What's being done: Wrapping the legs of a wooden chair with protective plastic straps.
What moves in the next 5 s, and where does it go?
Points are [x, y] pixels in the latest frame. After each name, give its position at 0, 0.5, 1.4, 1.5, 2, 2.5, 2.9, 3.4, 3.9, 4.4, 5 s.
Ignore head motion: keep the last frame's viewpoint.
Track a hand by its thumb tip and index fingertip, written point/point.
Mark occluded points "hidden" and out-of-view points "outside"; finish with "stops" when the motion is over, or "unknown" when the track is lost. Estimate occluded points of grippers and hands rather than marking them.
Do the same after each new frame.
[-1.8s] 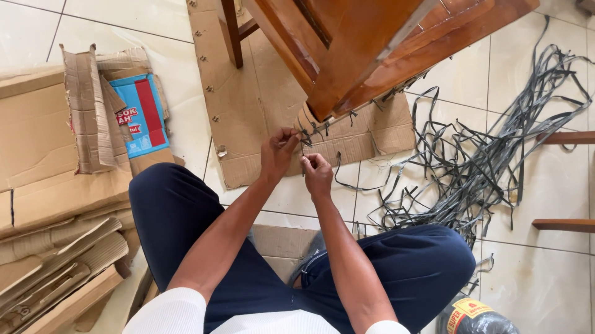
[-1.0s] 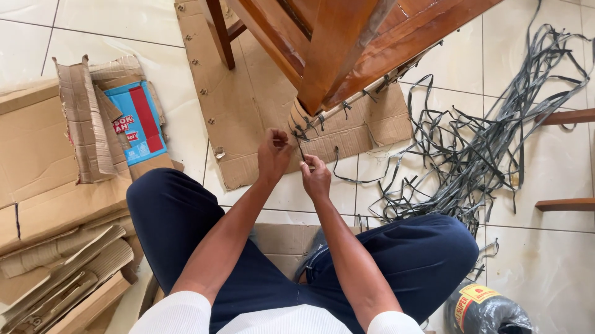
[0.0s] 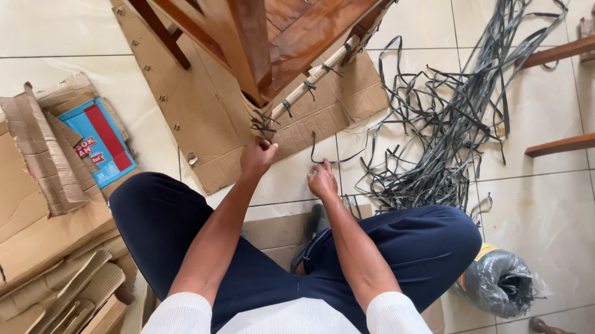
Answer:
dark plastic strap: hidden hidden [352, 195] [351, 195] [358, 158] [322, 140] [293, 126] [328, 67] [279, 69] [265, 92] [269, 117]
left hand: [276, 145]/[268, 146] [304, 165]/[297, 162] [330, 174]/[324, 169] [329, 174]/[323, 169] [352, 164]/[351, 159] [325, 139]/[324, 142] [257, 141]/[253, 134] [166, 107]/[150, 100] [220, 91]/[226, 76] [233, 95]/[248, 87] [248, 90]/[254, 94]
right hand: [309, 175]/[314, 167] [334, 176]/[338, 171] [354, 201]/[353, 199] [355, 201]/[353, 199] [364, 154]/[363, 149] [334, 149]/[328, 146] [322, 119]/[328, 120] [331, 68]/[336, 62] [278, 67]/[280, 62] [292, 84]/[292, 89] [269, 109]/[267, 109]

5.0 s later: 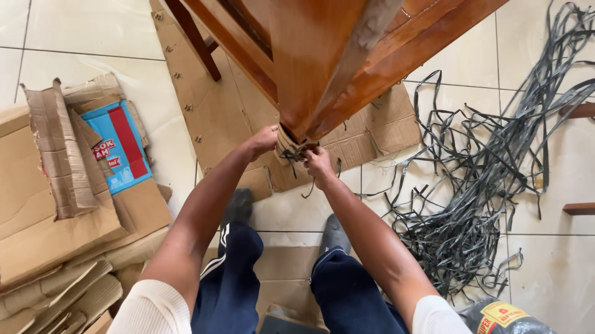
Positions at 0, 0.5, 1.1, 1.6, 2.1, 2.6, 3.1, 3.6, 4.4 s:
dark plastic strap: [303, 158] [297, 145] [289, 158] [277, 165] [276, 165] [273, 164] [275, 161] [270, 161] [275, 157]
left hand: [287, 130]/[291, 133] [264, 138]/[264, 136] [266, 160]/[267, 159] [270, 167]/[269, 170] [274, 169]/[274, 173] [273, 171]/[275, 172] [270, 172]/[272, 170] [269, 171]/[267, 176] [272, 157]/[273, 161]
right hand: [305, 149]/[302, 149] [306, 155]/[301, 156] [292, 168]/[290, 172] [279, 169]/[278, 175] [273, 174]/[270, 180] [276, 166]/[278, 165] [276, 163]/[278, 166] [275, 168]/[272, 162] [277, 163]/[280, 163]

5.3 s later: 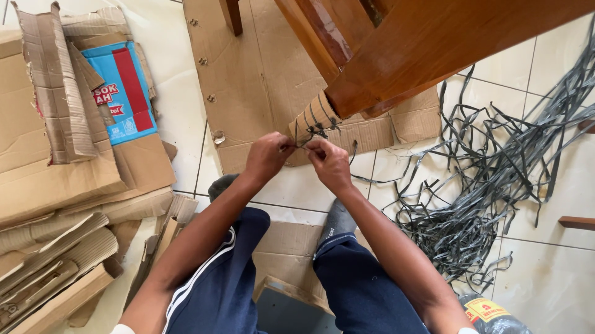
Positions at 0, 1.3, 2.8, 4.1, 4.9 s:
left hand: [295, 148]/[293, 145] [302, 152]/[300, 154] [284, 132]/[290, 133] [298, 146]/[299, 140] [298, 144]/[297, 140]
right hand: [308, 151]/[309, 146] [303, 161]/[304, 162] [307, 145]/[306, 139] stops

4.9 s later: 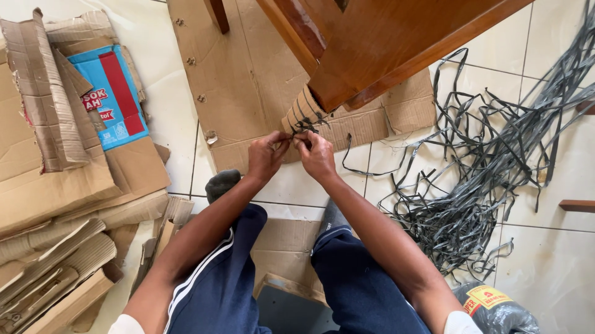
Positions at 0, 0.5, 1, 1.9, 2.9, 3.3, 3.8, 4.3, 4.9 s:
dark plastic strap: [292, 135] [293, 134] [296, 133] [304, 142] [322, 122] stops
dark plastic strap: hidden hidden hidden hidden [393, 184] [415, 161] [395, 167] [359, 162] [318, 158]
left hand: [289, 140]/[288, 136] [288, 133]/[286, 130] [288, 134]/[286, 131] [293, 149]/[294, 146] [322, 180]/[323, 177] [326, 179]/[328, 176] [324, 178]/[327, 176] [330, 176]/[329, 171] [317, 157]/[319, 157]
right hand: [296, 140]/[297, 137] [302, 142]/[305, 143] [306, 139]/[308, 141] [308, 157]/[309, 152] [398, 184]/[404, 175] [409, 175]/[410, 166] [400, 176]/[395, 170] [372, 171]/[363, 165] [337, 167]/[328, 164]

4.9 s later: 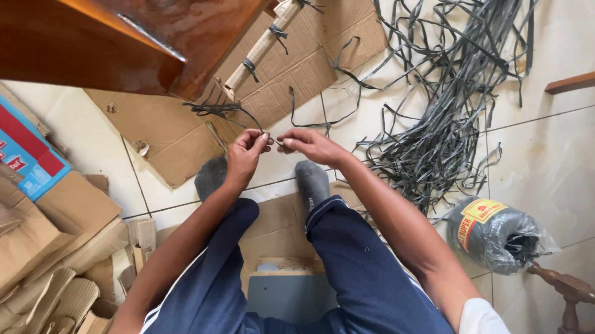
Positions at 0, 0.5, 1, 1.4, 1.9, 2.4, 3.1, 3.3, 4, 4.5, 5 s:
dark plastic strap: [266, 137] [305, 105] [265, 105] [266, 99] [254, 105] [243, 114] [242, 122] [242, 120] [241, 121] [236, 122] [235, 123]
left hand: [265, 136]/[268, 135] [228, 125]/[229, 122] [244, 99]/[245, 77] [240, 107]/[238, 96] [223, 119]/[227, 123] [237, 123]/[240, 123] [246, 123]/[247, 129] [245, 126]/[246, 127] [241, 126]/[245, 122] [244, 135]/[245, 130] [235, 125]/[233, 132]
right hand: [287, 142]/[279, 140] [307, 100]/[305, 105] [270, 106]/[261, 100] [277, 103]/[267, 97] [269, 113]/[267, 111] [255, 126]/[254, 123] [244, 137]/[244, 137] [249, 133]/[247, 128] [243, 119]/[245, 114] [243, 128]/[236, 121] [244, 129]/[239, 123]

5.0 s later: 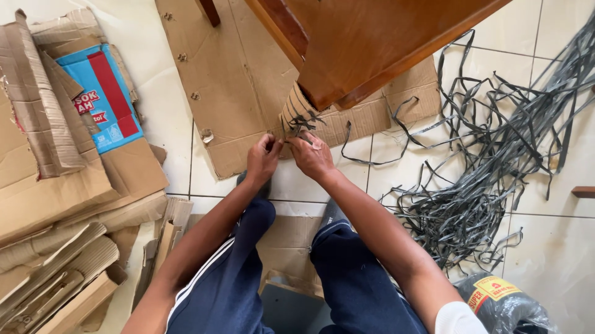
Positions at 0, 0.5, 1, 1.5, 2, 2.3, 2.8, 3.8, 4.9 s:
left hand: [282, 140]/[277, 145] [279, 136]/[281, 140] [283, 147]/[287, 140] [280, 143]/[279, 141] [274, 131]/[271, 130] [271, 129]/[270, 128] [290, 145]/[290, 146] [289, 151]/[288, 151] [286, 132]/[288, 138]
right hand: [292, 146]/[289, 139] [291, 144]/[292, 139] [294, 144]/[292, 138] [297, 144]/[296, 136] [308, 146]/[309, 142] [305, 149]/[309, 146] [293, 156]/[292, 155] [298, 142]/[294, 135] [297, 136]/[300, 131]

